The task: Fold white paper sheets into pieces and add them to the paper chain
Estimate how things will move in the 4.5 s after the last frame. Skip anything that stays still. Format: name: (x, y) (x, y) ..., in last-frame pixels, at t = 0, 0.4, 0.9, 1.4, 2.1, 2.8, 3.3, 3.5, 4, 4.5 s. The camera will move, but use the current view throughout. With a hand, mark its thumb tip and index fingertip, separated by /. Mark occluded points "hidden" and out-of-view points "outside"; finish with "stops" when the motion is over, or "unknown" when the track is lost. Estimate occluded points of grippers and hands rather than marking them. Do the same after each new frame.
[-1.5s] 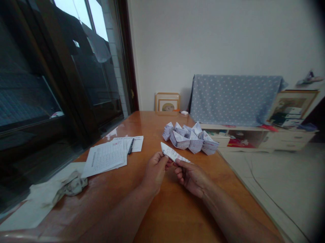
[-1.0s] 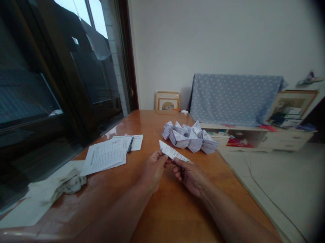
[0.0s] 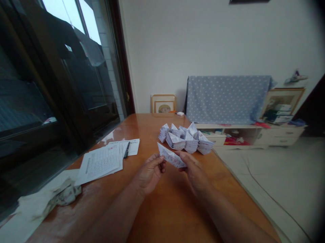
folded white paper boat: (171, 157) (170, 158) (178, 171) (178, 171) (179, 171) (176, 169) (176, 171) (175, 171) (174, 168) (173, 167)
left hand: (165, 158)/(164, 158) (165, 157)/(163, 158) (171, 166)/(171, 165) (171, 166)/(172, 166) (172, 166)/(173, 166) (171, 163)/(170, 166) (170, 165)/(171, 160) (171, 165)/(171, 163) (170, 167)/(171, 163) (169, 164)/(169, 163)
right hand: (182, 155)/(175, 153) (175, 162)/(172, 156) (175, 164)/(176, 168) (177, 164)/(179, 168) (178, 164)/(180, 169) (171, 168)/(172, 165) (174, 170)/(171, 164) (173, 170)/(171, 163) (173, 167)/(172, 165) (173, 163)/(175, 164)

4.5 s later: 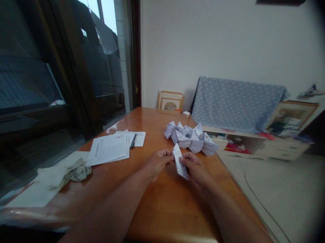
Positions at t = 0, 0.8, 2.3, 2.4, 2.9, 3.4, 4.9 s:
folded white paper boat: (180, 162) (178, 162) (177, 161) (177, 161) (176, 161) (175, 158) (180, 170)
left hand: (176, 158)/(176, 158) (176, 154)/(174, 159) (176, 155)/(173, 160) (176, 154)/(173, 160) (175, 153)/(172, 159) (175, 152)/(172, 157) (186, 163)/(185, 167)
right hand: (180, 158)/(181, 159) (176, 162)/(176, 162) (175, 164)/(176, 167) (175, 163)/(174, 167) (175, 163)/(172, 167) (176, 163)/(176, 168) (189, 152)/(188, 158)

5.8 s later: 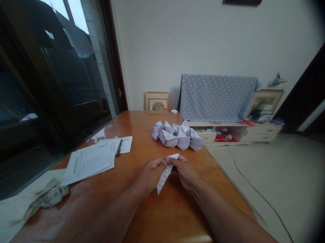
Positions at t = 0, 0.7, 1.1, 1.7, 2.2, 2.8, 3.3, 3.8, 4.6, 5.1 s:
folded white paper boat: (166, 173) (173, 167) (173, 167) (174, 167) (174, 166) (165, 157) (167, 158) (165, 161) (165, 156) (167, 159)
left hand: (170, 162)/(169, 169) (172, 164)/(171, 175) (171, 165)/(167, 176) (171, 165)/(169, 177) (172, 164)/(170, 177) (164, 155)/(167, 169) (162, 156)/(162, 163) (166, 160)/(165, 160) (165, 158)/(165, 161) (164, 158)/(162, 160)
right hand: (167, 160)/(168, 161) (175, 154)/(178, 155) (175, 153)/(178, 155) (180, 147)/(177, 152) (183, 145)/(175, 152) (171, 155)/(168, 162) (170, 157)/(170, 164) (166, 161)/(169, 167) (169, 159)/(172, 165) (170, 157)/(172, 162)

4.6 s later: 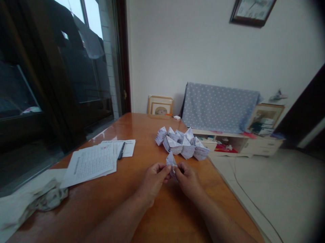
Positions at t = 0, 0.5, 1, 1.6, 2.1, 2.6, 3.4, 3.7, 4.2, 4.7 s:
folded white paper boat: (171, 164) (174, 167) (174, 168) (173, 165) (169, 161) (169, 161) (171, 164) (170, 163) (174, 146) (172, 137)
left hand: (172, 166)/(171, 170) (171, 167)/(168, 169) (167, 169)/(168, 168) (170, 168)/(167, 168) (168, 166)/(167, 165) (168, 166)/(166, 167) (164, 162)/(166, 164) stops
right hand: (175, 167)/(177, 174) (176, 166)/(178, 171) (176, 165)/(179, 171) (180, 162)/(181, 164) (173, 169)/(173, 171) (175, 168)/(172, 170) (180, 163)/(179, 165) (175, 165)/(174, 168) (179, 147)/(178, 150) (177, 136)/(179, 137)

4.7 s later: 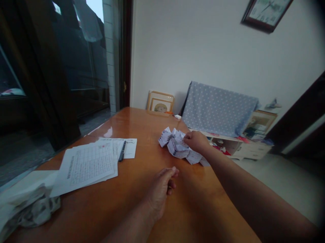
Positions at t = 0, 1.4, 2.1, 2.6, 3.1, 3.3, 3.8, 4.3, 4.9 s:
left hand: (174, 169)/(177, 173) (175, 170)/(178, 174) (175, 168)/(173, 165) (176, 157)/(175, 152) (178, 154)/(175, 146) (178, 155)/(174, 146) (180, 156)/(174, 146) stops
right hand: (186, 139)/(186, 141) (185, 142)/(186, 144) (183, 142)/(184, 144) (183, 141)/(183, 142) (187, 140)/(186, 142) (186, 140)/(186, 142) (185, 140)/(185, 142) (184, 141)/(184, 143) (182, 145)/(181, 146)

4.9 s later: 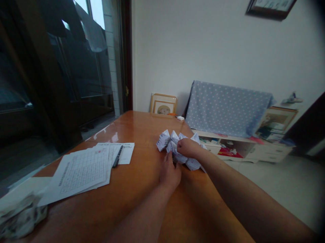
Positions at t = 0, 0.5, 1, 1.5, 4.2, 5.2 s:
stack of nested paper boats: (206, 166) (206, 166) (206, 166) (206, 166) (220, 168) (210, 158)
right hand: (180, 149)/(180, 151) (187, 137)/(186, 140) (199, 136)/(199, 138) (193, 136)/(194, 135) (231, 153)/(220, 162) (209, 163)/(207, 150)

